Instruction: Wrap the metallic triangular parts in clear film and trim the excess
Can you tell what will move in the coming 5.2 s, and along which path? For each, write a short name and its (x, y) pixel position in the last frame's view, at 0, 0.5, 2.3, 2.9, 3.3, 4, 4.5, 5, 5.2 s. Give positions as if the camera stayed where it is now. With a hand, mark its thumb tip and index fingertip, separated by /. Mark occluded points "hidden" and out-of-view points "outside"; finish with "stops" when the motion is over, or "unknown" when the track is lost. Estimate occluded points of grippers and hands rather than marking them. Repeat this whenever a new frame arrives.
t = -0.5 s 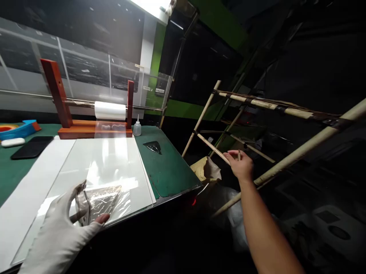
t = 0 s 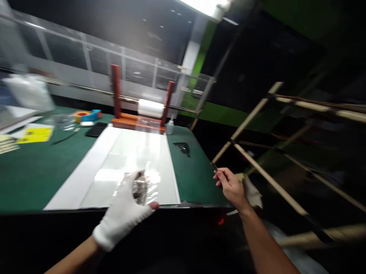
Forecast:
smoky transparent triangular part: (139, 190) hidden (137, 195) (147, 185) (188, 171) (229, 174) (226, 182) (211, 178) (193, 195)
wooden-handled trimming knife: (216, 169) (149, 183) (158, 205) (209, 240) hidden hidden hidden hidden (208, 245)
red air blow gun: (221, 221) (221, 221) (221, 221) (221, 221) (224, 218) (224, 251) (232, 239) (219, 218) (219, 219)
right hand: (216, 171)/(215, 173) (134, 239)/(146, 179) (142, 207)/(138, 193) (212, 216)/(209, 225) (212, 209)/(212, 211) (205, 246)/(203, 243) (215, 228)/(218, 229) (206, 212)/(208, 216) (200, 225)/(201, 228)

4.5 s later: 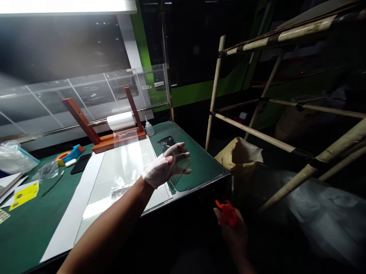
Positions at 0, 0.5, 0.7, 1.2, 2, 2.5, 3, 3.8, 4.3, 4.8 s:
smoky transparent triangular part: (177, 164) (146, 170) (150, 192) (141, 216) (125, 171) (129, 171) stops
film-wrapped triangular part: (121, 193) (121, 193) (121, 193) (121, 193) (121, 193) (121, 193) (121, 193) (121, 193) (120, 204) (110, 235)
wooden-handled trimming knife: hidden hidden (217, 227) (153, 223) hidden hidden (119, 181) (151, 176) (128, 206) (128, 230)
red air blow gun: (227, 212) (220, 195) stops
left hand: (178, 155)/(187, 145) (128, 178)/(161, 155) (153, 215)/(162, 170) (143, 269)/(135, 189) (107, 226)/(106, 215) (96, 231)/(104, 221) (101, 213)/(102, 215) (112, 195)/(113, 186) (100, 203)/(101, 199) (102, 243)/(113, 245)
right hand: (215, 207)/(221, 207) (208, 194)/(213, 197) (204, 210)/(208, 212) (133, 249)/(147, 205) (116, 163)/(127, 161) (122, 165)/(130, 163) (119, 181)/(119, 181) (150, 173)/(153, 177) (126, 210)/(121, 199) (124, 228)/(120, 219)

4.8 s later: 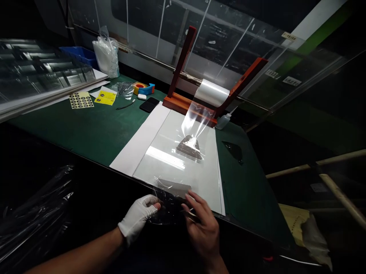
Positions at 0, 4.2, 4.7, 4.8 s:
film-wrapped triangular part: (170, 201) (62, 173) hidden hidden
left hand: (164, 203)/(162, 205) (63, 181)/(57, 164) (61, 178)/(47, 171) (61, 179)/(49, 171)

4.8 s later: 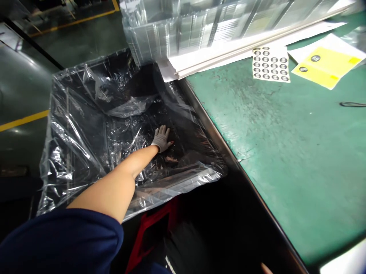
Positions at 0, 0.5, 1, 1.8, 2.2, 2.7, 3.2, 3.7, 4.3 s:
left hand: (173, 141)/(169, 128) (174, 150)/(171, 142) outside unknown

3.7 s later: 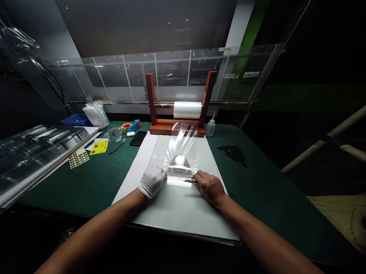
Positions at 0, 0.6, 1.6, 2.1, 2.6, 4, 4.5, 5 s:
smoky transparent triangular part: (180, 167) (182, 222) (180, 173) (177, 173) (187, 172) (176, 221) stops
smoky transparent triangular part: (233, 155) (233, 155) (233, 155) (233, 155) (233, 155) (187, 188) (183, 200) (180, 201)
wooden-handled trimming knife: (192, 181) (211, 244) (199, 158) (210, 161) (254, 163) (264, 217) (249, 236) (237, 232)
small dark plastic tab: hidden hidden hidden hidden hidden (217, 214) (207, 231) (201, 224)
left hand: (163, 172)/(162, 175) (158, 226)/(160, 229) (167, 177)/(161, 168) (161, 173)/(161, 167) (192, 163)/(188, 164) (109, 194)/(146, 160) (83, 231)/(135, 181) (76, 239)/(130, 185)
right hand: (198, 178)/(197, 181) (209, 236)/(206, 238) (192, 162)/(196, 165) (201, 162)/(205, 166) (243, 166)/(247, 167) (231, 218)/(226, 215) (214, 235)/(211, 226) (206, 234)/(205, 220)

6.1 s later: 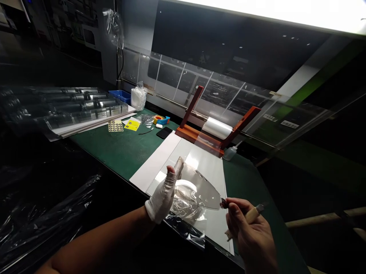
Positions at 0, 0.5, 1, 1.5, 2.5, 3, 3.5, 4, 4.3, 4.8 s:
smoky transparent triangular part: (196, 187) (191, 192) (191, 191) (191, 203) (191, 211) (184, 207) (177, 203) (182, 205) (182, 213) (182, 213)
wooden-handled trimming knife: (249, 218) (261, 220) (267, 220) (243, 222) (240, 232) outside outside (222, 220) (213, 214) (209, 211)
small dark plastic tab: (224, 203) (229, 203) (229, 203) (215, 209) (211, 216) (277, 261) hidden hidden hidden hidden
left hand: (167, 163)/(186, 161) (163, 167)/(186, 163) (163, 170)/(184, 164) (196, 244)/(204, 179) (197, 237)/(206, 195) unknown
right hand: (229, 204)/(227, 201) (236, 205)/(230, 201) (237, 206)/(233, 204) (219, 211)/(216, 212) (216, 221)/(217, 220) outside outside (212, 248)/(214, 213) (193, 268)/(209, 212) (189, 247)/(207, 217)

